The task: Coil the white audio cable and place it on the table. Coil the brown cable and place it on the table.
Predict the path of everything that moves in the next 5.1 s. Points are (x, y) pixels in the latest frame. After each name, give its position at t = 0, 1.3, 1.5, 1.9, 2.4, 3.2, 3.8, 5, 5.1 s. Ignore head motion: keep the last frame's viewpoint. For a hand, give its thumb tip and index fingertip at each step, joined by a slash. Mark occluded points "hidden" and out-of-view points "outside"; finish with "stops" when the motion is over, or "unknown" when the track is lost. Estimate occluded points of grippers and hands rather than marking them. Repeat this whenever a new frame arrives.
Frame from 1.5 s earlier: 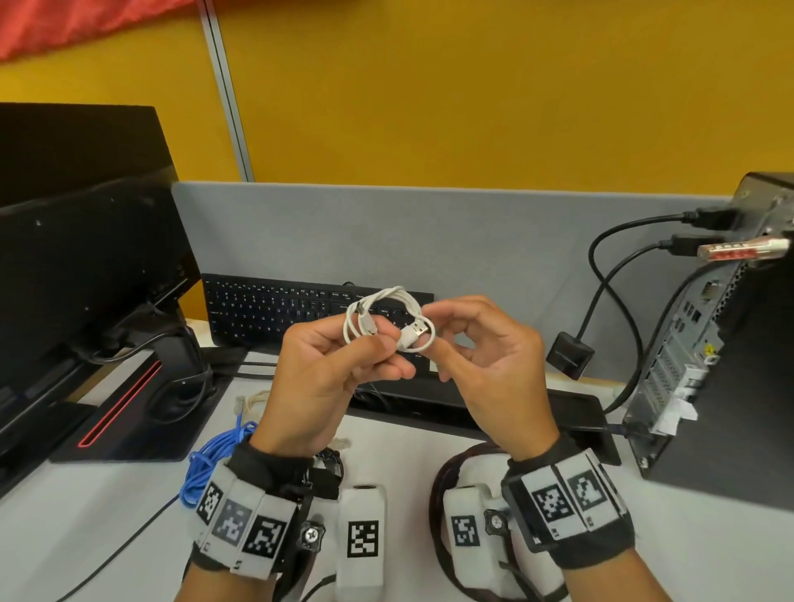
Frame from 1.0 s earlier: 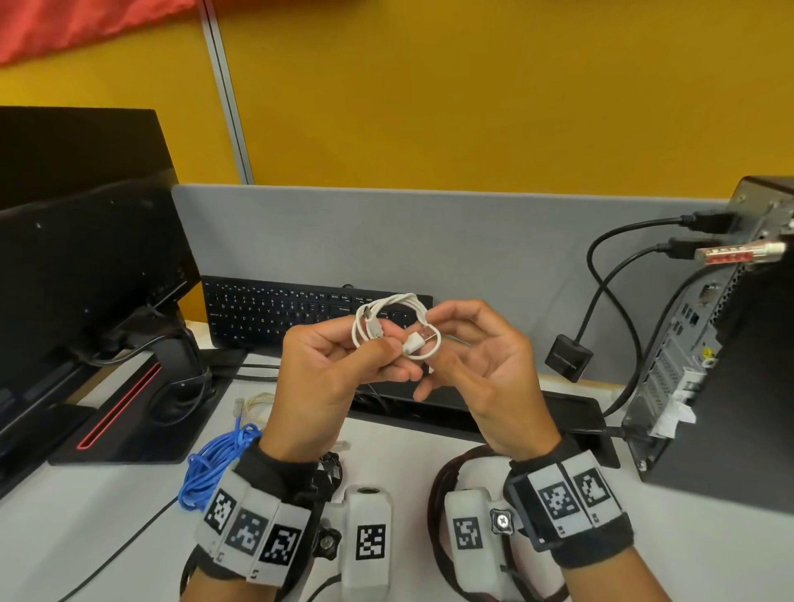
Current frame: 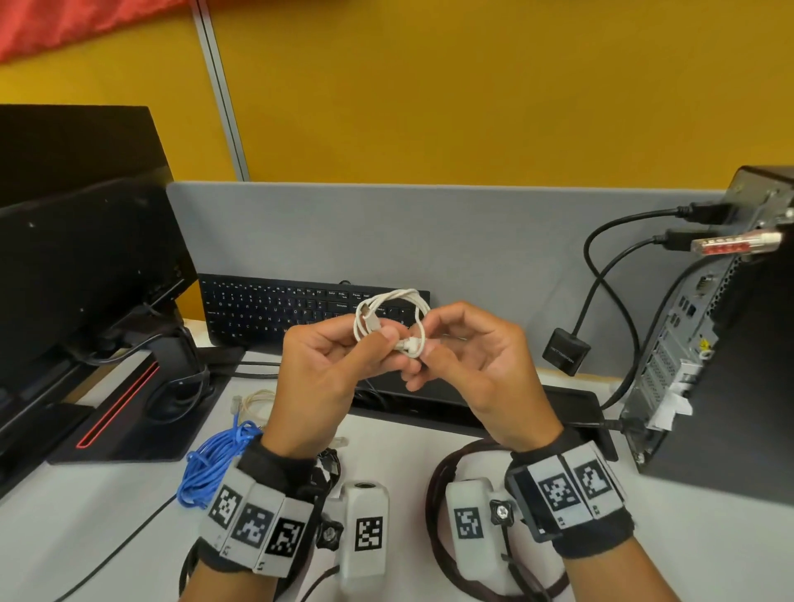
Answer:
white cable: (392, 319) (405, 323) (407, 326) (405, 325) (385, 337) (396, 338) (358, 423) (369, 514) (369, 514)
brown braided cable with red plugs: (490, 521) (490, 521) (490, 521) (490, 521) (490, 521) (490, 521) (490, 521) (467, 595) (471, 591)
left hand: (388, 330)/(401, 322) (380, 319)/(374, 305) (373, 315)/(365, 311) (355, 307)/(357, 307) (344, 303)/(345, 306) (377, 322)/(382, 326) (250, 311)/(255, 304) (448, 446)/(439, 460) (462, 427)/(454, 454)
right hand: (420, 344)/(416, 333) (419, 323)/(407, 338) (421, 324)/(415, 338) (424, 333)/(419, 346) (423, 333)/(423, 353) (425, 325)/(407, 334) (374, 419)/(379, 421) (450, 471)/(445, 455) (465, 427)/(451, 409)

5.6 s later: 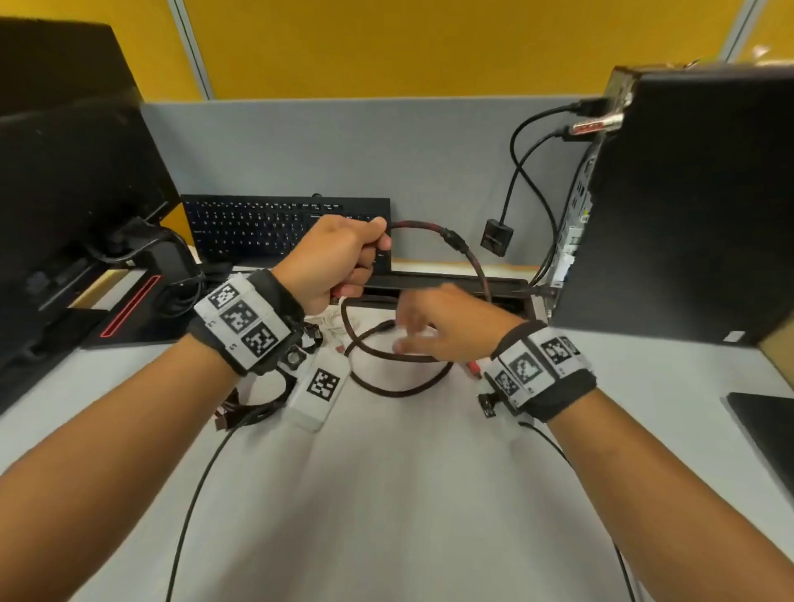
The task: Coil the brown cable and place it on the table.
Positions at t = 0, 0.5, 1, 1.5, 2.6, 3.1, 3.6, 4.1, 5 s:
brown braided cable with red plugs: (409, 317) (414, 293) (383, 301) (430, 299) (437, 279) (422, 301) (402, 295) (487, 259) (378, 279)
left hand: (380, 219)/(386, 246) (357, 213)/(358, 229) (368, 245)/(369, 242) (445, 264)/(433, 228) (366, 163)/(370, 171) (315, 162)/(341, 164) (402, 152)/(405, 184) (394, 238)/(372, 272) (246, 137)/(259, 128)
right hand: (391, 345)/(402, 334) (446, 288)/(437, 276) (432, 241)/(415, 231) (452, 229)/(445, 211) (446, 334)/(427, 344) (455, 351)/(444, 361) (428, 353)/(419, 347) (492, 204)/(486, 227) (442, 330)/(436, 348)

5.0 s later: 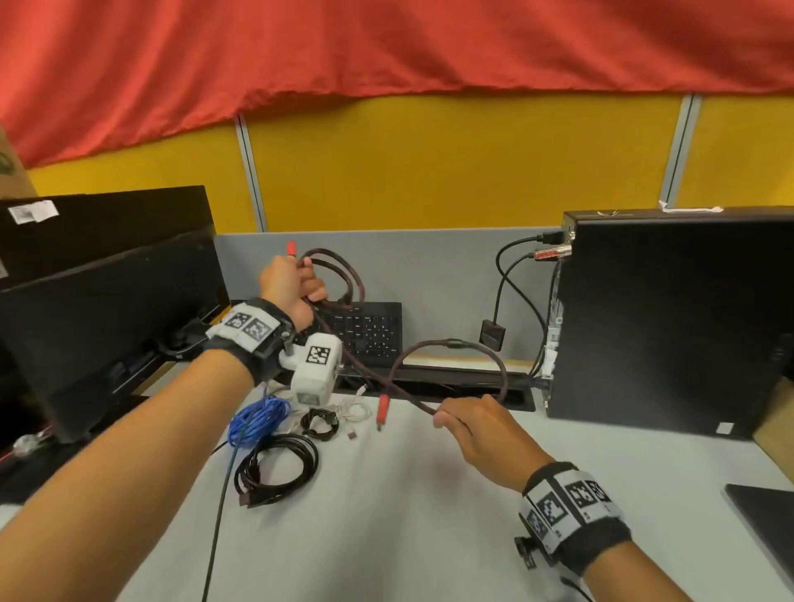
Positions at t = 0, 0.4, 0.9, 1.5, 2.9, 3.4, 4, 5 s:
brown braided cable with red plugs: (385, 366) (395, 336) (423, 307) (424, 288) (390, 343) (409, 351) (405, 346) (421, 365)
left hand: (296, 264)/(306, 259) (347, 243)/(341, 266) (377, 337)/(362, 336) (330, 266)/(315, 282) (359, 287)/(359, 306) (382, 329)/(369, 348) (363, 312)/(378, 341) (391, 308)/(425, 326)
right hand: (442, 414)/(438, 431) (477, 364)/(480, 380) (470, 334)/(475, 348) (497, 352)/(488, 357) (440, 401)/(432, 395) (484, 336)/(492, 306) (443, 337)/(438, 321) (437, 333)/(436, 308)

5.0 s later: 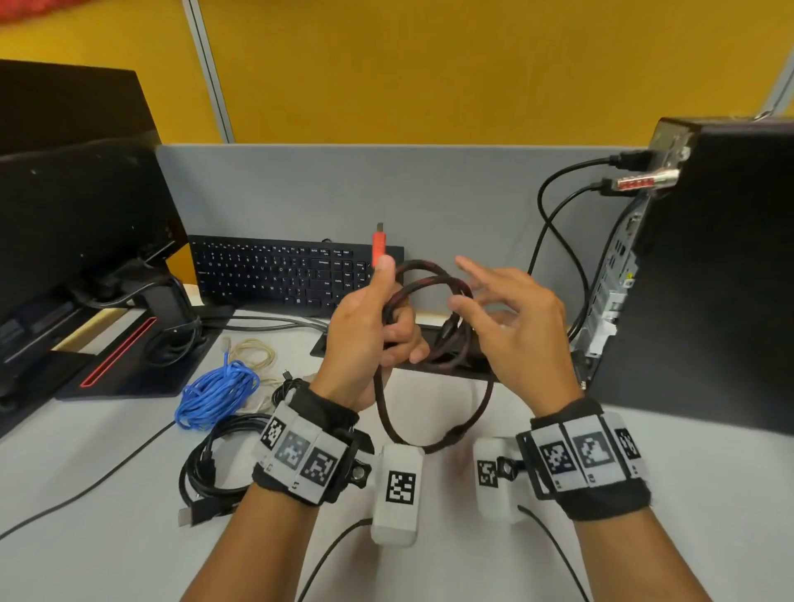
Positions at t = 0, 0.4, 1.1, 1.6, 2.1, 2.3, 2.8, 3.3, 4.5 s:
brown braided cable with red plugs: (432, 341) (449, 363) (448, 345) (440, 395) (385, 328) (388, 336) (409, 373) (422, 361) (394, 341)
left hand: (392, 258)/(439, 285) (451, 298)/(434, 341) (417, 266)/(441, 310) (403, 300)/(430, 353) (308, 267)/(342, 304) (322, 274)/(352, 313) (350, 277)/(368, 328) (348, 263)/(378, 314) (313, 255)/(332, 305)
right hand: (457, 297)/(458, 260) (432, 277)/(424, 294) (454, 271)/(440, 267) (413, 290)/(450, 326) (416, 311)/(408, 283) (430, 310)/(414, 283) (441, 298)/(413, 282) (476, 301)/(456, 251) (449, 340)/(442, 340)

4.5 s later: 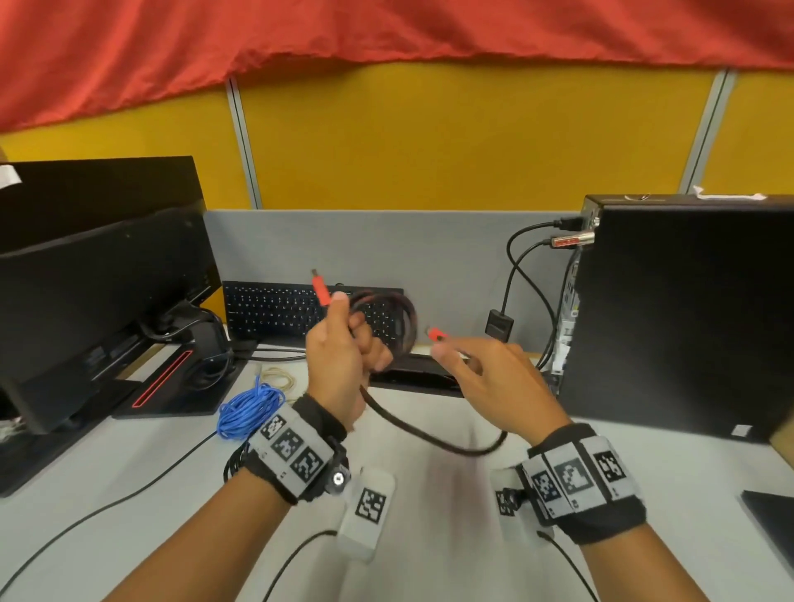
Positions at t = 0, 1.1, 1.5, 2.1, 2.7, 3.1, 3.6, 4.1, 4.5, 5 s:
brown braided cable with red plugs: (397, 354) (374, 385) (393, 385) (388, 425) (390, 448) (393, 451) (398, 426) (393, 418) (394, 406) (387, 371)
left hand: (341, 294)/(354, 327) (309, 320)/(315, 347) (362, 313)/(360, 351) (396, 338)/(372, 376) (433, 416)/(389, 442) (409, 400)/(386, 432) (394, 359)/(388, 405) (388, 354)/(380, 394) (396, 349)/(390, 379) (390, 349)/(390, 356)
right hand: (436, 352)/(432, 355) (466, 341)/(450, 337) (403, 359)/(406, 332) (441, 356)/(402, 365) (451, 343)/(444, 329) (485, 317)/(477, 305) (493, 304)/(476, 300) (448, 352)/(442, 352) (395, 384)/(396, 363) (395, 366)/(431, 294)

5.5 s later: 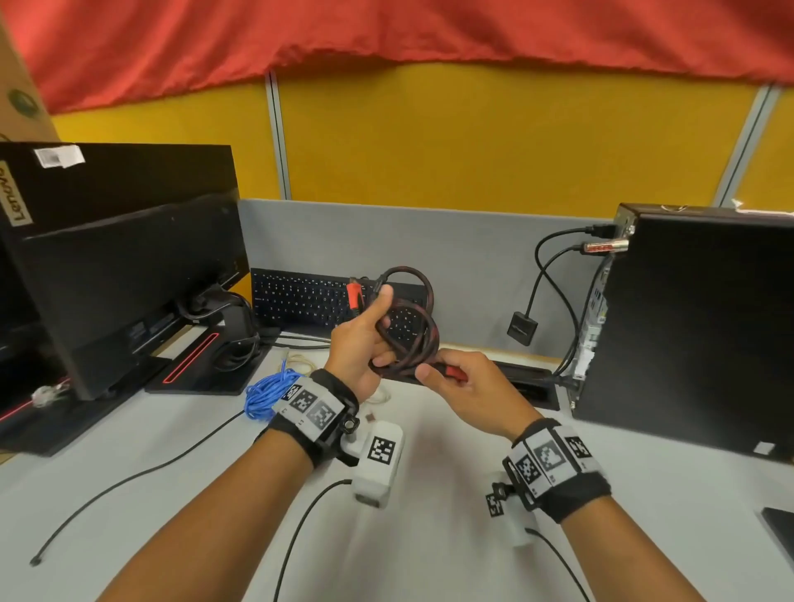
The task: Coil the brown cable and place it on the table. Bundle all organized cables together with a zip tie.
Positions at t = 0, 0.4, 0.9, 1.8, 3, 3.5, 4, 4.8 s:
brown braided cable with red plugs: (407, 329) (409, 323) (400, 304) (404, 321) (432, 345) (427, 357) (420, 355) (428, 455)
left hand: (388, 287)/(392, 313) (388, 276)/(400, 305) (362, 263)/(375, 296) (349, 282)/(383, 321) (429, 318)/(426, 334) (413, 345)/(419, 368) (403, 342)/(412, 359) (336, 394)/(331, 395)
right hand: (418, 366)/(412, 370) (444, 356)/(433, 363) (426, 371)/(431, 389) (488, 328)/(482, 316) (435, 328)/(440, 325) (440, 341)/(446, 355) (427, 340)/(445, 352) (429, 436)/(440, 431)

